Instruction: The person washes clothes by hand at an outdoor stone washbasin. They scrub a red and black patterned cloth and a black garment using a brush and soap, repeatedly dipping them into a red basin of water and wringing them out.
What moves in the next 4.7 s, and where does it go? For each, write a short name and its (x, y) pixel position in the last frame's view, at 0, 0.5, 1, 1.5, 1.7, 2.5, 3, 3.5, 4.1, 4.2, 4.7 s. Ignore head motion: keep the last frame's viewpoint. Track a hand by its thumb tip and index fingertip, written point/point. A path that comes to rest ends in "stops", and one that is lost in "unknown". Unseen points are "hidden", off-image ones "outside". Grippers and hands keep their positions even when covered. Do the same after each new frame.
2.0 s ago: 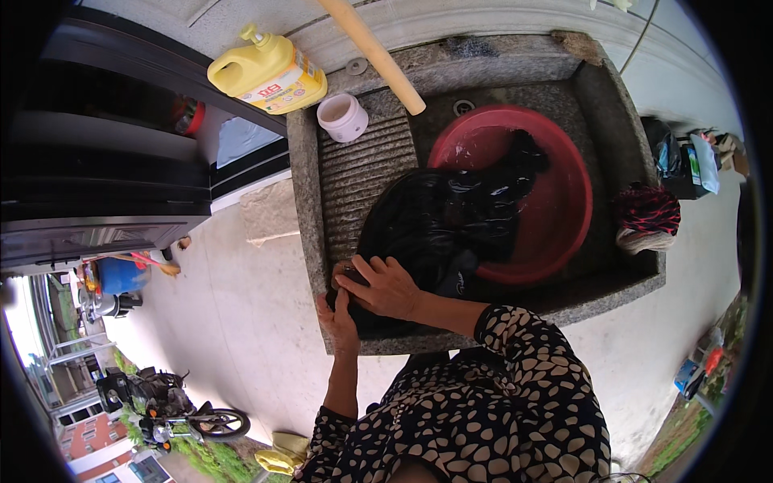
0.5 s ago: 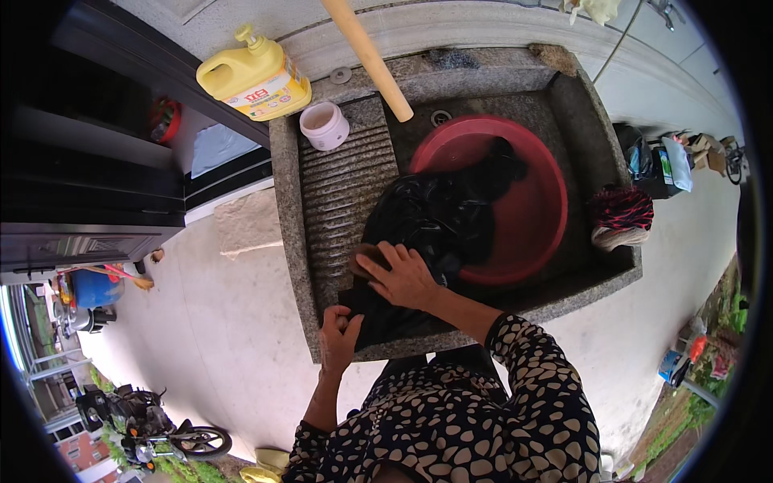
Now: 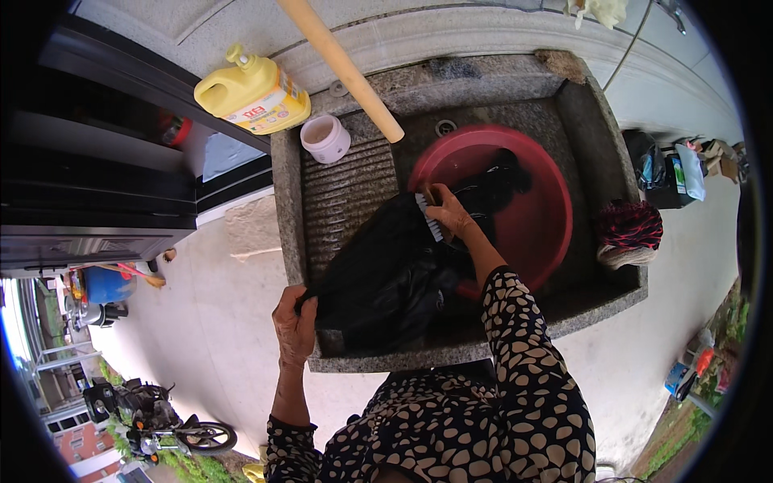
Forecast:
black garment: (389, 266) (383, 274) (385, 265) (384, 235) (397, 257) (413, 223) (397, 242) (381, 248) (328, 287) (347, 287) (388, 271)
wooden scrub brush: (431, 215) (495, 181) (516, 219) (327, 282) (371, 166) (346, 218) (493, 227) (408, 172) (393, 208) (418, 206) (419, 256)
left hand: (310, 299)/(308, 295) (268, 326)/(275, 323) (338, 295)/(334, 294) (335, 294)/(341, 291) (343, 305)/(352, 304) (347, 293)/(351, 304) (350, 249)/(334, 240) (332, 241)/(336, 238) (269, 353)/(262, 309) (306, 328)/(296, 307) (379, 310)/(378, 302)
right hand: (428, 212)/(434, 187) (505, 190)/(475, 131) (505, 223)/(530, 199) (361, 292)/(339, 267) (377, 184)/(375, 162) (362, 244)/(351, 219) (489, 222)/(496, 208) (410, 197)/(416, 156) (410, 226)/(385, 169) (433, 209)/(423, 158) (424, 252)/(417, 224)

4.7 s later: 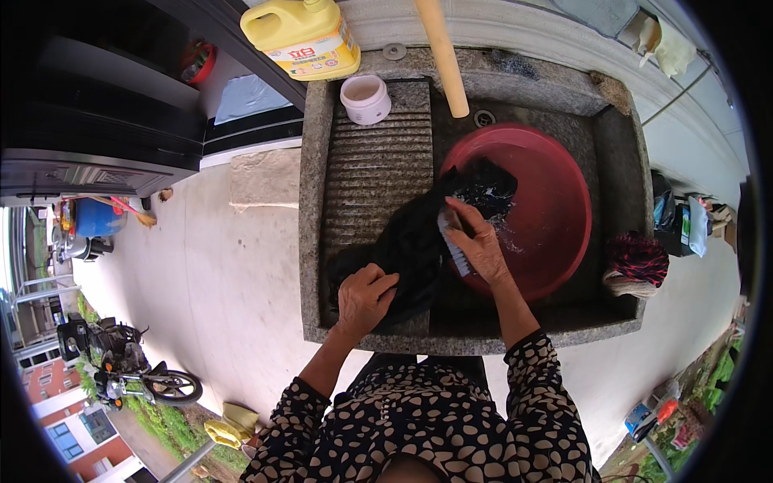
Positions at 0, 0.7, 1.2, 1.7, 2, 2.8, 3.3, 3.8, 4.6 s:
black garment: (411, 248) (402, 260) (415, 254) (401, 248) (443, 226) (403, 252) (408, 232) (395, 237) (411, 270)
wooden scrub brush: (457, 239) (421, 215) (565, 204) stops
left hand: (392, 287)/(394, 278) (374, 307)/(371, 297) (360, 304)/(360, 292) (346, 230)/(346, 215) (424, 265)/(431, 256) (342, 231)/(354, 222) (373, 256)/(360, 234) (376, 252)/(373, 234) (378, 225)/(373, 215)
right hand: (450, 236)/(448, 207) (414, 231)/(418, 199) (461, 201)/(460, 189) (546, 171)/(547, 161) (528, 222)/(525, 218) (508, 204)/(503, 197) (402, 174)/(409, 166) (377, 160)/(385, 161) (380, 213)/(390, 222)

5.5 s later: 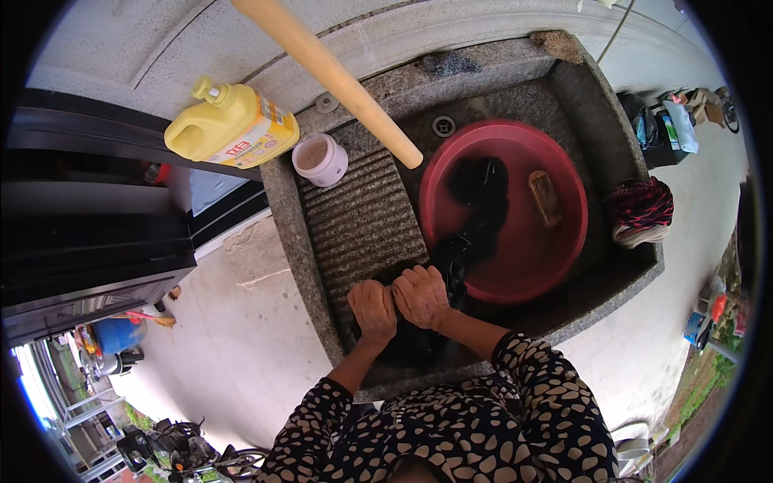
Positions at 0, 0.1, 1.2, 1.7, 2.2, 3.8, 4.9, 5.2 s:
black garment: (417, 328) (415, 319) (408, 272) (422, 272) (425, 277) (361, 317) (358, 315) (357, 294)
left hand: (388, 281)/(384, 289) (381, 261)/(375, 268) (375, 225)/(370, 219) (384, 220)/(364, 225) (369, 252)/(352, 248) (327, 329)/(341, 312) (331, 361)/(338, 354) (356, 340)/(359, 344)
right hand: (392, 282)/(398, 280) (387, 265)/(394, 265) (488, 223)/(473, 239) (526, 224)/(518, 233) (467, 205)/(466, 189) (477, 214)/(468, 206) (438, 242)/(423, 233) (388, 210)/(372, 185)

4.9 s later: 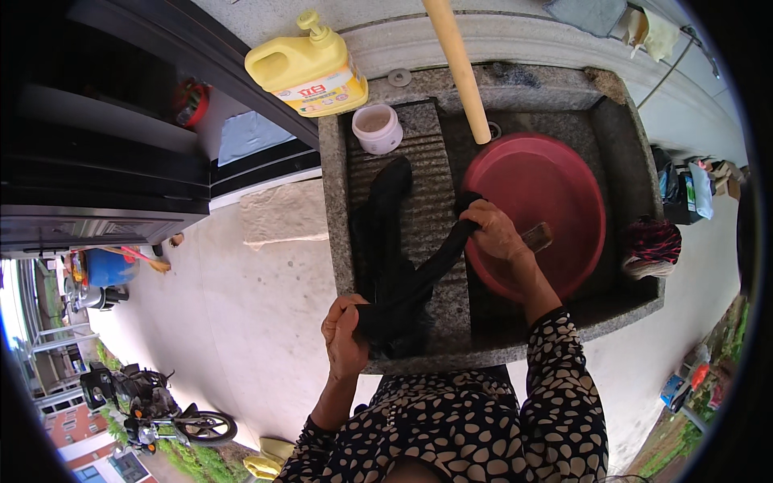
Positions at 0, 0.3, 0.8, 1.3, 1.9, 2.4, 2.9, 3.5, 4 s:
black garment: (389, 278) (393, 257) (387, 259) (392, 267) (396, 262) (394, 245) stops
left hand: (358, 313)/(366, 308) (380, 303)/(380, 309) (373, 292)/(366, 289) (352, 261)/(360, 266) (378, 305)/(373, 311) (384, 290)/(377, 296) (408, 280)/(397, 282) (407, 278)/(397, 281) (401, 271)/(392, 276)
right hand: (473, 231)/(462, 219) (439, 187)/(432, 160) (490, 200)/(489, 192) (577, 178)/(573, 177) (436, 226)/(434, 209) (448, 217)/(448, 205) (387, 153)/(385, 142) (392, 156)/(390, 143) (403, 243)/(410, 243)

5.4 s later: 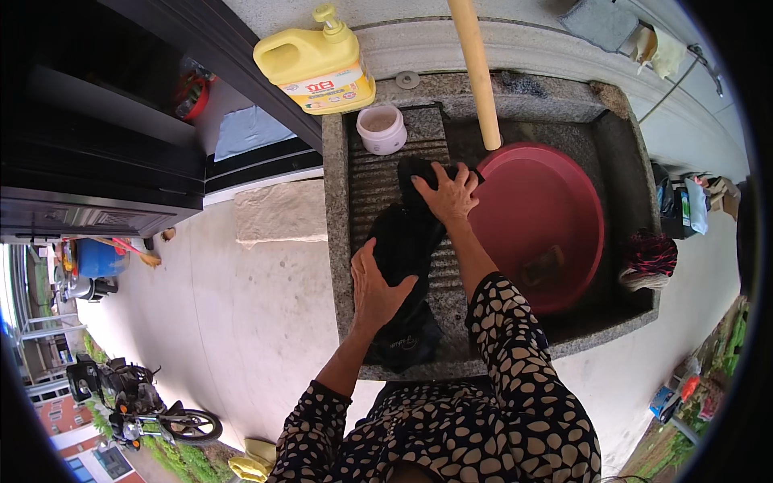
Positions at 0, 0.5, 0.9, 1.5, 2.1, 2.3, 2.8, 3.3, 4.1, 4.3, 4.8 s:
black garment: (408, 254) (411, 252) (407, 286) (408, 270) (408, 247) (398, 293) (399, 277) (398, 282) (397, 312) (399, 296) (398, 297)
left hand: (404, 274)/(373, 241) (420, 283)/(395, 248) (416, 278)/(387, 243) (418, 280)/(397, 249) (424, 273)/(393, 243) (416, 282)/(399, 259) (383, 225)/(358, 203) (395, 196)/(384, 193) (411, 245)/(403, 249) (398, 194)/(393, 203) (401, 203)/(395, 205)
right hand: (426, 182)/(442, 166) (409, 185)/(425, 175) (401, 262)/(413, 253) (396, 230)/(407, 211) (404, 171)/(416, 153) (381, 255)/(386, 232) (393, 212)/(392, 196) (404, 195)/(413, 183) (407, 249)/(412, 238) (410, 202)/(416, 197) (412, 202)/(421, 202)

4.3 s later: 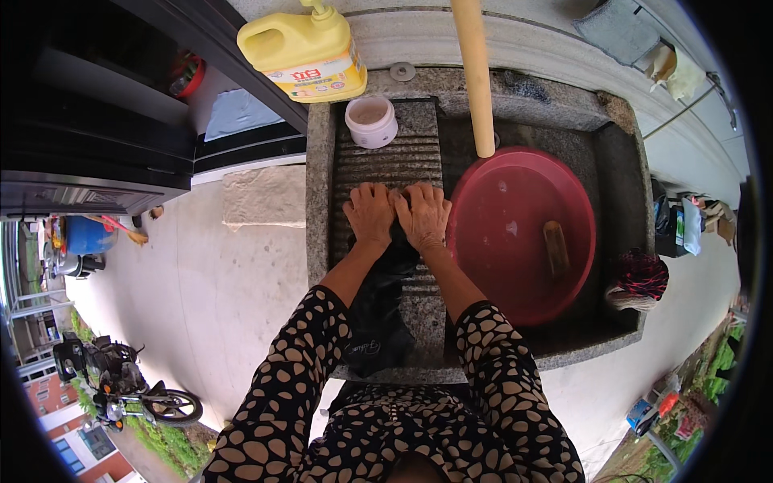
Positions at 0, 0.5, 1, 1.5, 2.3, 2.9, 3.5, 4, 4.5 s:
black garment: (380, 296) (379, 296) (383, 292) (385, 288) (384, 317) (392, 307) (394, 287) (397, 283) (396, 298)
left hand: (388, 191)/(382, 200) (391, 200)/(385, 202) (396, 197)/(385, 200) (389, 194)/(383, 203) (397, 283)/(392, 281) (400, 251)/(392, 248) (389, 223)/(375, 220) (387, 241)/(378, 240) (394, 260)/(386, 257)
right hand: (400, 200)/(407, 195) (402, 201)/(411, 201) (408, 205)/(416, 210) (403, 206)/(412, 201) (392, 280)/(397, 273) (397, 242)/(403, 242) (398, 208)/(407, 211) (390, 224)/(401, 229) (397, 242)/(399, 242)

